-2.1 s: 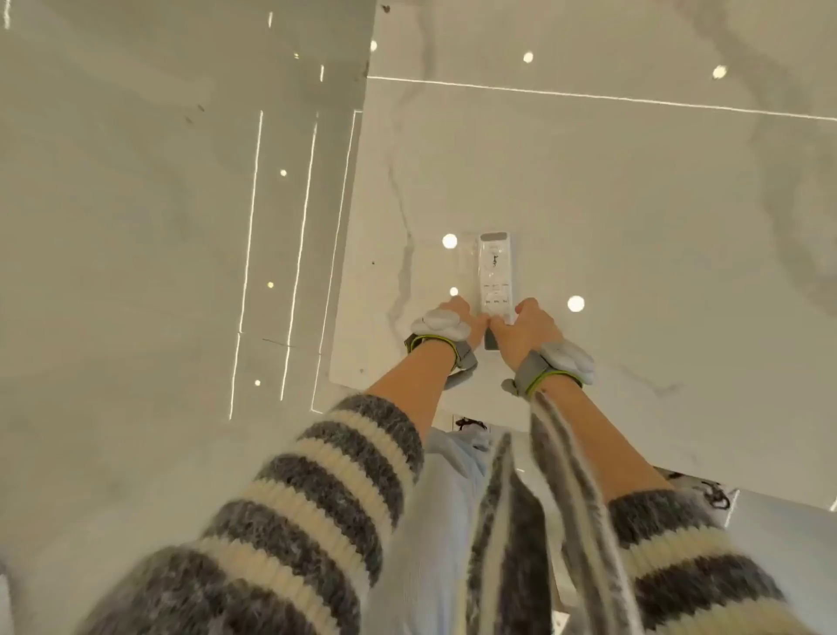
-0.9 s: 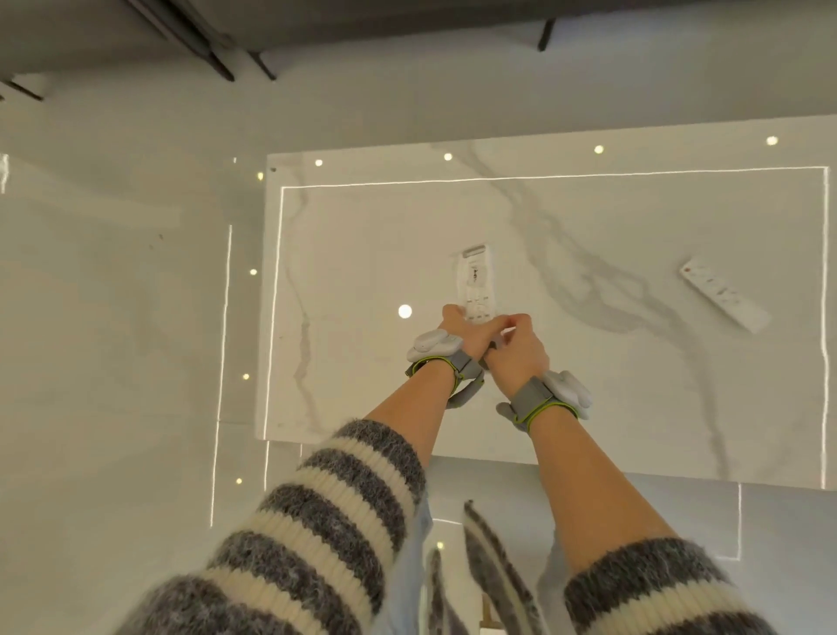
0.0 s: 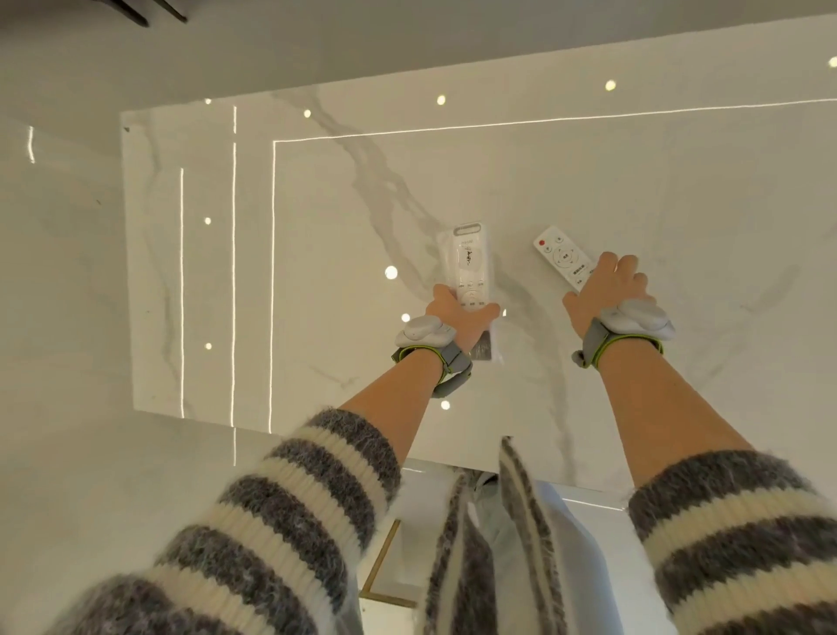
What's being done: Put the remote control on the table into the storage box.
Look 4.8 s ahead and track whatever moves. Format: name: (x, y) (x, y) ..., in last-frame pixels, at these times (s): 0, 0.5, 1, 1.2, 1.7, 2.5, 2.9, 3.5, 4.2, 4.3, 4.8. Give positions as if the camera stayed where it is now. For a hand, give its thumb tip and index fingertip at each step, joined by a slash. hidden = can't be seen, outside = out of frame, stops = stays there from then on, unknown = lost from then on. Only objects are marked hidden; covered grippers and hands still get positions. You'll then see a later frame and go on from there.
white remote in clear plastic wrap: (473, 291) (492, 300) (481, 319) (502, 354) hidden hidden hidden hidden hidden hidden hidden
small white remote with red button: (575, 266) (571, 277) (587, 326) (696, 394) hidden hidden hidden hidden hidden hidden hidden
left hand: (494, 305)/(461, 300) (514, 316)/(478, 310) (519, 343)/(457, 323) (570, 409)/(469, 341) unknown
right hand: (580, 294)/(608, 272) (575, 310)/(588, 299) (567, 350)/(587, 323) (655, 422)/(681, 378) unknown

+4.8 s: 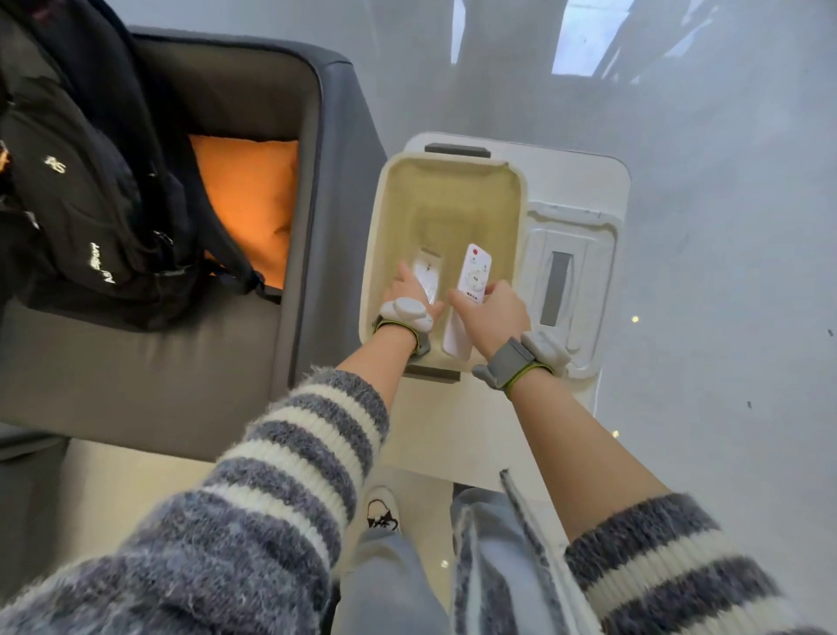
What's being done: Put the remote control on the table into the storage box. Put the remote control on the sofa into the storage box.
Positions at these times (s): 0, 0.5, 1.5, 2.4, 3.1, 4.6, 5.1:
small white remote with red button: (467, 299) (467, 292) (454, 322) (453, 307) (454, 310) hidden hidden
left hand: (438, 298)/(400, 269) (429, 305)/(405, 275) (420, 326)/(420, 297) (424, 328)/(425, 314) (425, 330)/(431, 320) outside outside
right hand: (452, 289)/(475, 294) (455, 281)/(476, 282) (437, 321)/(463, 322) (445, 318)/(470, 311) (436, 335)/(436, 306) outside outside

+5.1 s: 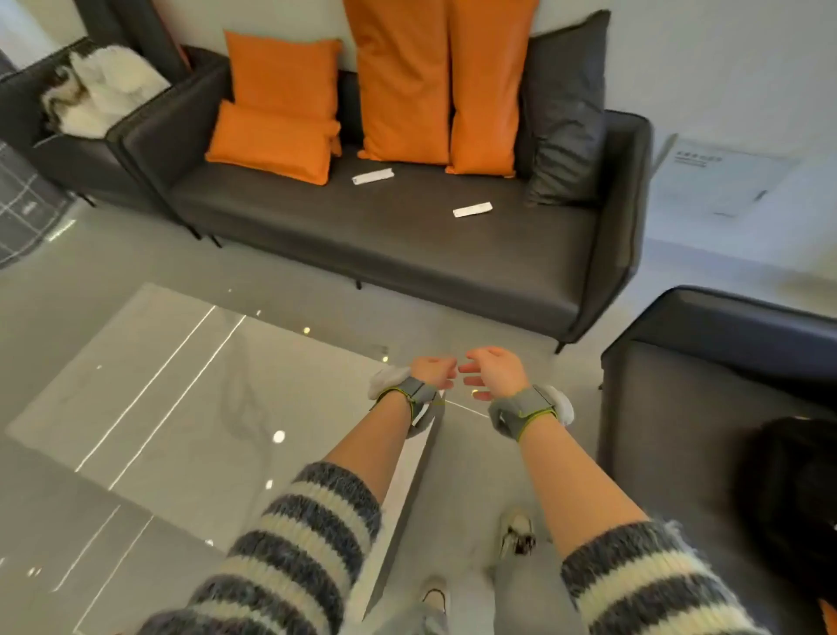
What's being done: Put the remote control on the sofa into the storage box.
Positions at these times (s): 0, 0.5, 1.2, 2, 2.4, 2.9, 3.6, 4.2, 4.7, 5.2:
white remote with display screen: (373, 175) (373, 175) (373, 175) (373, 175) (373, 175) (373, 175) (382, 177) (384, 189) (430, 113) (515, 142)
slim white remote: (472, 209) (472, 209) (472, 209) (472, 209) (472, 209) (473, 202) (427, 190) (410, 179) (445, 123) (533, 169)
left hand: (453, 364)/(459, 372) (468, 252)/(475, 254) (478, 155)/(483, 160) (417, 157)/(415, 155) (423, 189)/(422, 190) (426, 196)/(426, 191) (382, 180)/(376, 171) (386, 185)/(381, 189) (428, 117)/(428, 112) (518, 134)/(517, 156)
right hand: (472, 356)/(467, 357) (508, 238)/(504, 241) (509, 150)/(507, 155) (453, 162)/(449, 161) (458, 189)/(466, 208) (462, 197)/(477, 204) (419, 186)/(431, 191) (402, 174)/(413, 180) (440, 111)/(448, 126) (528, 152)/(535, 173)

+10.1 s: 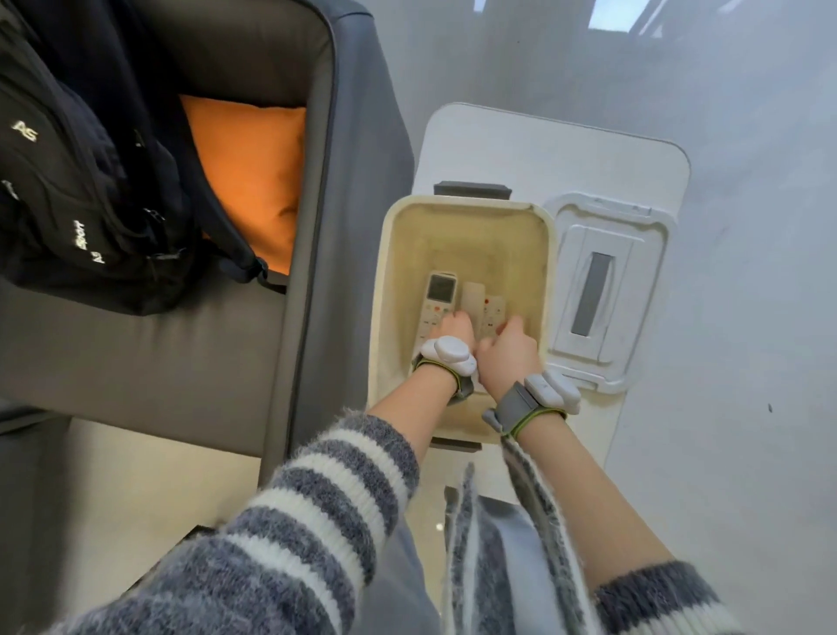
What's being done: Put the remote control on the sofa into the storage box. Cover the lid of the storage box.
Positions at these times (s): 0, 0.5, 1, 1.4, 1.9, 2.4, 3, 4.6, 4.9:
white remote with display screen: (434, 323) (434, 323) (434, 323) (443, 330) (452, 334) (483, 340) (472, 347) stops
slim white remote: (469, 327) (495, 342) (496, 347) stops
white box lid with gray handle: (592, 295) (592, 295) (592, 295) (592, 295) (592, 295) (592, 295) (592, 295) (599, 296) (610, 297)
left hand: (463, 333)/(457, 323) (479, 338)/(469, 323) (481, 353)/(472, 347) (462, 337)/(454, 319) (451, 343)/(433, 317) (471, 333)/(453, 307) (493, 279)/(490, 273) unknown
right hand: (495, 339)/(501, 334) (513, 321)/(513, 309) (515, 317)/(511, 307) (517, 312)/(511, 305) (498, 328)/(492, 328) (505, 315)/(498, 311) (553, 334)/(558, 327) (637, 310)/(647, 303) (658, 312)/(665, 304)

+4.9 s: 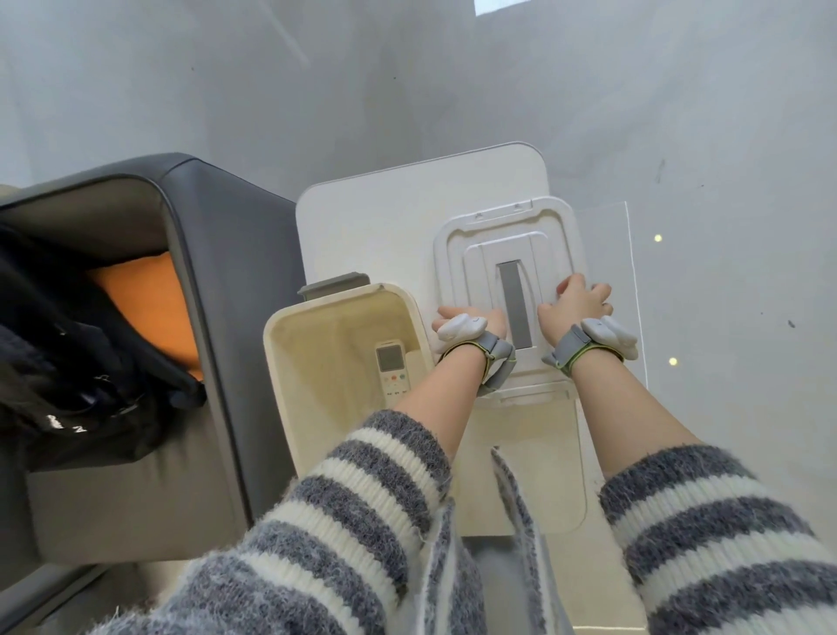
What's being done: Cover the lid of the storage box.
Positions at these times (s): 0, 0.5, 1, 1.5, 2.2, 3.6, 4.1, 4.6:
white box lid with gray handle: (514, 304) (540, 257) (417, 333) (355, 411) (361, 405) (381, 416) (380, 412) (382, 407)
left hand: (493, 314)/(455, 314) (487, 276)/(455, 287) (345, 359)/(331, 340) (277, 447)/(273, 410) (294, 437)/(286, 414) (382, 325)/(368, 278) (381, 322)/(370, 286) (378, 522)/(368, 465)
right hand: (557, 307)/(566, 293) (609, 248)/(619, 230) (496, 327)/(512, 297) (430, 405)/(445, 384) (433, 393)/(441, 373) (411, 340)/(446, 288) (414, 334)/(448, 284) (414, 420)/(455, 364)

